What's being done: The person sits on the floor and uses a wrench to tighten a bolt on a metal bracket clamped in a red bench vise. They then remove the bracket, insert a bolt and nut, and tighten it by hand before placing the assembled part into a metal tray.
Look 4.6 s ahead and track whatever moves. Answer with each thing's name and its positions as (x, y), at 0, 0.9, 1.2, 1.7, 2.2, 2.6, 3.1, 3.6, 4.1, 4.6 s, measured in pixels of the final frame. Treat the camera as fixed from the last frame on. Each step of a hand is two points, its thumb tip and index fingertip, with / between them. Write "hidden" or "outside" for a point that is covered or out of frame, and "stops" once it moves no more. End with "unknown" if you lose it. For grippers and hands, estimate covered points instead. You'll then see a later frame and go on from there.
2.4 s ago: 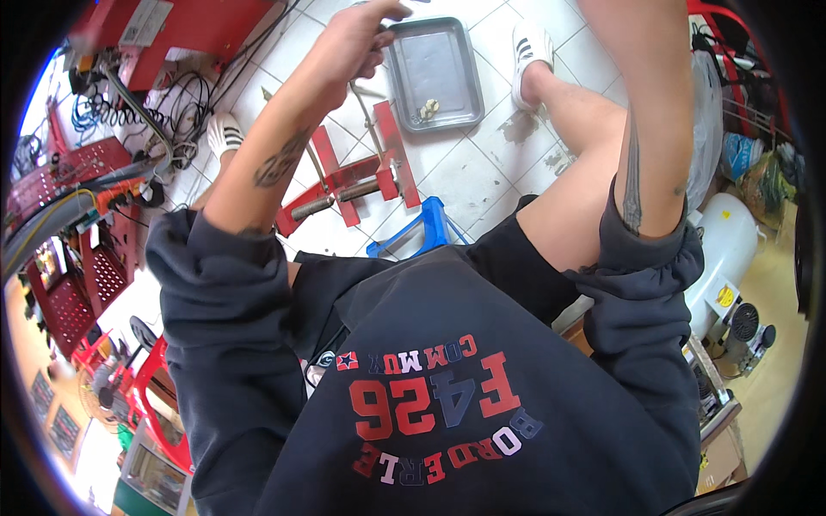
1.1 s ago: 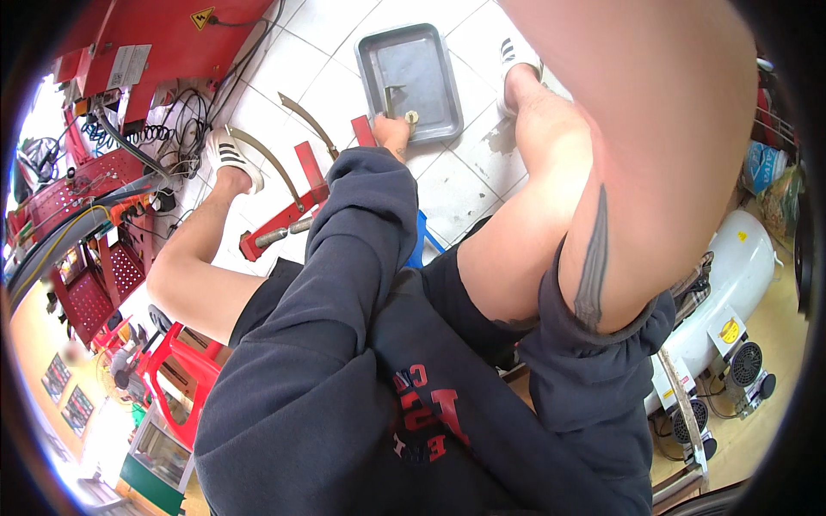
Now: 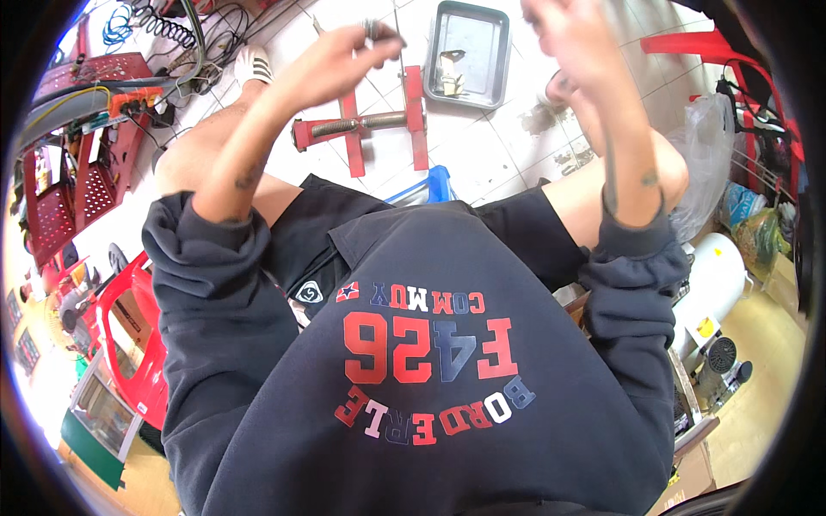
steel combination wrench: hidden hidden hidden (467, 151) (468, 155) (469, 153) (469, 150) (465, 149) (464, 130) (460, 96)
threaded bolt with round flange: (391, 120) (406, 118) (409, 111) (413, 111) (411, 115) (413, 114) (434, 114) (415, 113) stops
left hand: (396, 47)/(398, 44) (398, 125)/(395, 117) (402, 119)/(403, 106) (417, 121)/(398, 132) (397, 122)/(389, 119) (412, 122)/(393, 127) (407, 116)/(404, 114) (410, 138)/(409, 129) (407, 115)/(399, 111) (403, 119)/(391, 123)
right hand: (523, 2)/(526, 12) (427, 87)/(432, 101) (431, 88)/(433, 95) (428, 92)/(424, 116) (424, 82)/(432, 108) (435, 85)/(431, 119) (433, 89)/(430, 120) (432, 87)/(426, 119) (437, 90)/(435, 84) (506, 14)/(444, 88)

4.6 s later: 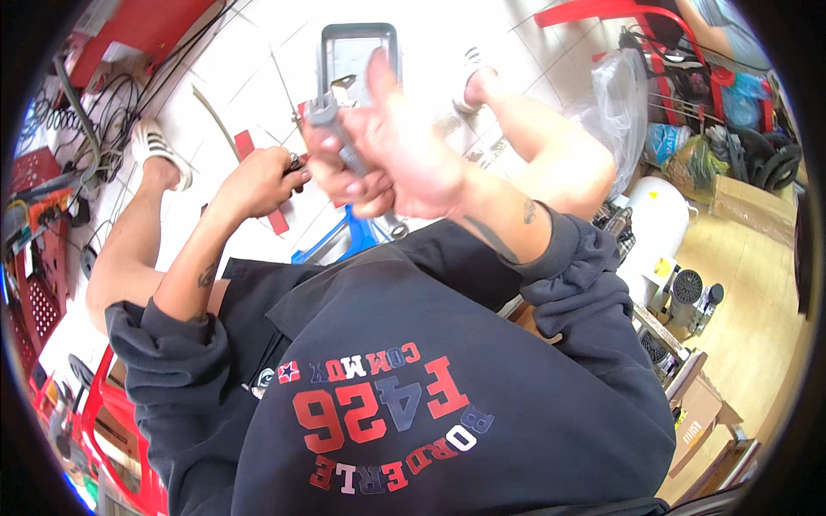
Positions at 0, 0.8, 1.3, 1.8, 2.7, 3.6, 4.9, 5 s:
steel combination wrench: (354, 160) (337, 106) hidden hidden hidden (361, 123) (376, 114) (388, 90)
threaded bolt with round flange: (313, 165) (308, 165) (316, 170) (325, 165) (324, 166) (324, 164) (334, 161) (337, 157)
left hand: (303, 176)/(293, 182) (309, 175)/(296, 177) (309, 175)/(296, 177) (312, 177)/(294, 177) (293, 144)/(286, 147) (278, 154)/(289, 152) (290, 161)/(292, 156) (291, 164)/(292, 157)
right hand: (391, 44)/(334, 153) (316, 111)/(330, 129) (328, 130)/(336, 173) (330, 151)/(327, 143) (337, 122)/(335, 157) (342, 94)/(352, 144) (342, 77)/(353, 122) (368, 60)/(377, 114)

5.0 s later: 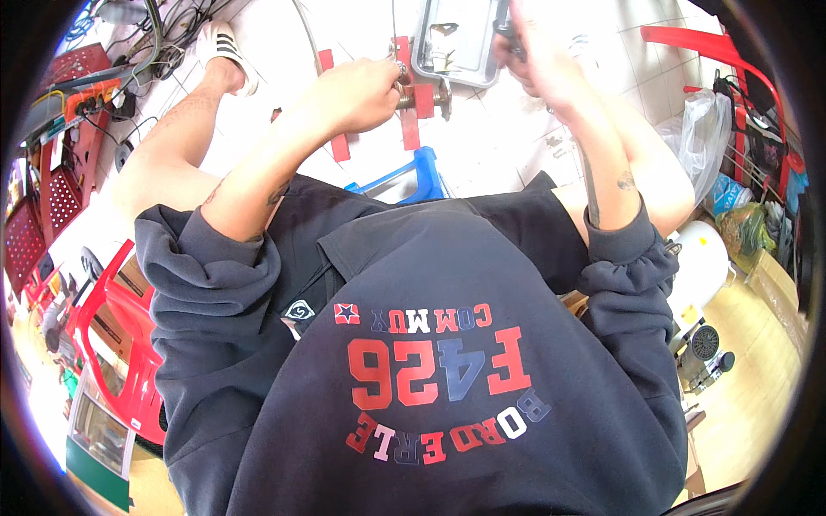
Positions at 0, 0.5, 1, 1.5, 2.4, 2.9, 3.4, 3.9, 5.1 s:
steel combination wrench: (516, 46) (481, 51) (479, 65) (478, 74) hidden hidden hidden hidden hidden
left hand: (385, 90)/(385, 85) (381, 87)/(389, 79) (390, 95)/(387, 92) (387, 99)/(378, 99) (403, 110)/(385, 91) (384, 61)/(380, 61) (383, 67)/(383, 65) (376, 71)/(380, 63) (397, 107)/(391, 100)
right hand: (508, 10)/(494, 67) (483, 47)/(481, 53) (491, 87)/(494, 87) (471, 86)/(469, 92) (464, 82)/(438, 62) (518, 22)/(485, 68) (506, 24)/(451, 59) (494, 12)/(454, 32) (520, 31)/(476, 58)

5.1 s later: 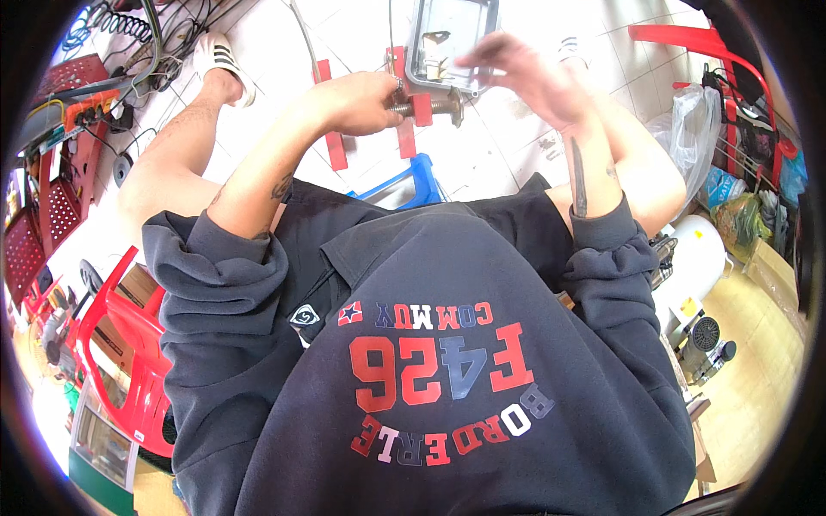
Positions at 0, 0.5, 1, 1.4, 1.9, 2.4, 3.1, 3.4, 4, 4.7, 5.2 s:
threaded bolt with round flange: (444, 107) (446, 108) (446, 109) (447, 108) (450, 108) (452, 107) (441, 59) (443, 65) (438, 57) (453, 52) (454, 52)
red metal vise stand: (369, 116) (369, 116) (369, 116) (369, 116) (369, 116) (369, 116) (364, 97) (361, 97) (368, 83) (371, 74) (373, 74)
left hand: (397, 114)/(391, 108) (398, 123)/(390, 104) (399, 122)/(388, 109) (399, 119)/(392, 106) (393, 114)/(393, 103) (379, 122)/(371, 95) (347, 76)/(337, 74) (346, 80)/(336, 77) (350, 76)/(336, 76) (407, 56)/(400, 51) (386, 59)/(398, 48)
right hand: (513, 39)/(472, 66) (507, 40)/(474, 62) (472, 52)/(455, 86) (461, 60)/(452, 98) (481, 46)/(456, 80) (443, 83)/(443, 99) (450, 44)/(442, 46) (442, 43)/(433, 54) (438, 21)/(426, 46) (488, 13)/(462, 38) (552, 12)/(486, 20)

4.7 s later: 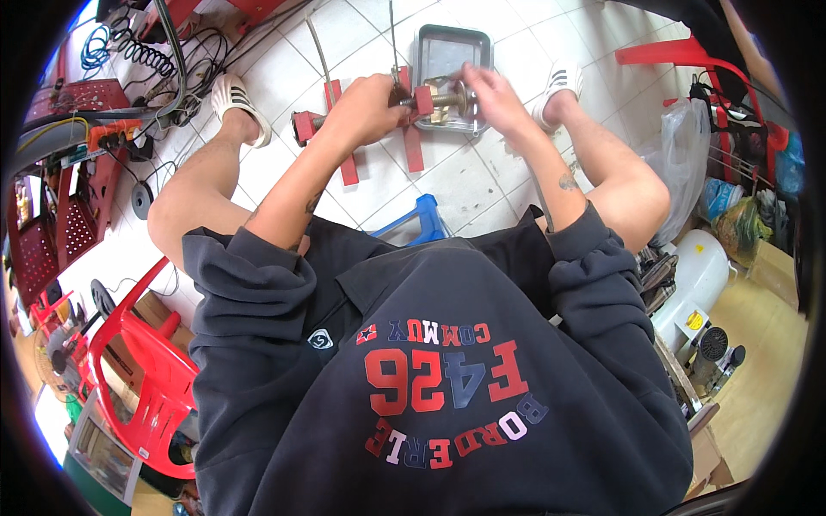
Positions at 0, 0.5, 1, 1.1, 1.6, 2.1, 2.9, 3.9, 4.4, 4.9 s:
left hand: (406, 105)/(400, 100) (388, 108)/(399, 96) (393, 106)/(400, 101) (389, 107)/(399, 103) (392, 101)/(400, 96) (393, 100)/(400, 96) (404, 98)/(396, 104) (403, 110)/(397, 108) (404, 101)/(398, 109) (403, 101)/(394, 110)
right hand: (474, 61)/(454, 85) (530, 53)/(473, 67) (541, 56)/(486, 71) (512, 63)/(466, 86) (514, 64)/(459, 81) (507, 68)/(451, 82) (517, 55)/(476, 74) (476, 75)/(455, 81) (477, 72)/(459, 88) (496, 53)/(457, 77)

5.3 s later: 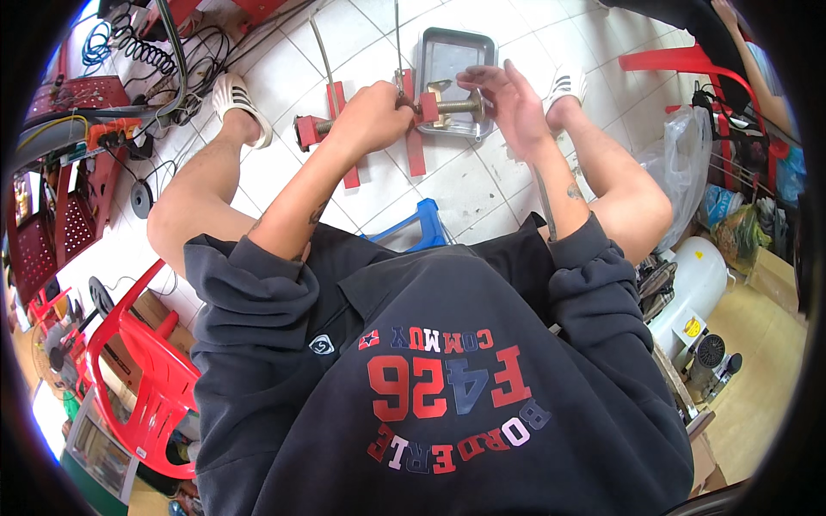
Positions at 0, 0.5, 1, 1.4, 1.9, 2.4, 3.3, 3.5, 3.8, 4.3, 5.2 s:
left hand: (402, 111)/(399, 115) (400, 111)/(401, 112) (403, 109)/(403, 109) (398, 105)/(404, 90) (401, 108)/(410, 84) stops
right hand: (504, 60)/(461, 79) (500, 62)/(461, 79) (468, 92)/(460, 95) (447, 105)/(456, 103) (454, 110)/(449, 101) (452, 109)/(448, 102) (454, 108)/(448, 103) (450, 100)/(444, 92) (455, 118)/(445, 108) (451, 117)/(446, 108) (455, 107)/(449, 104)

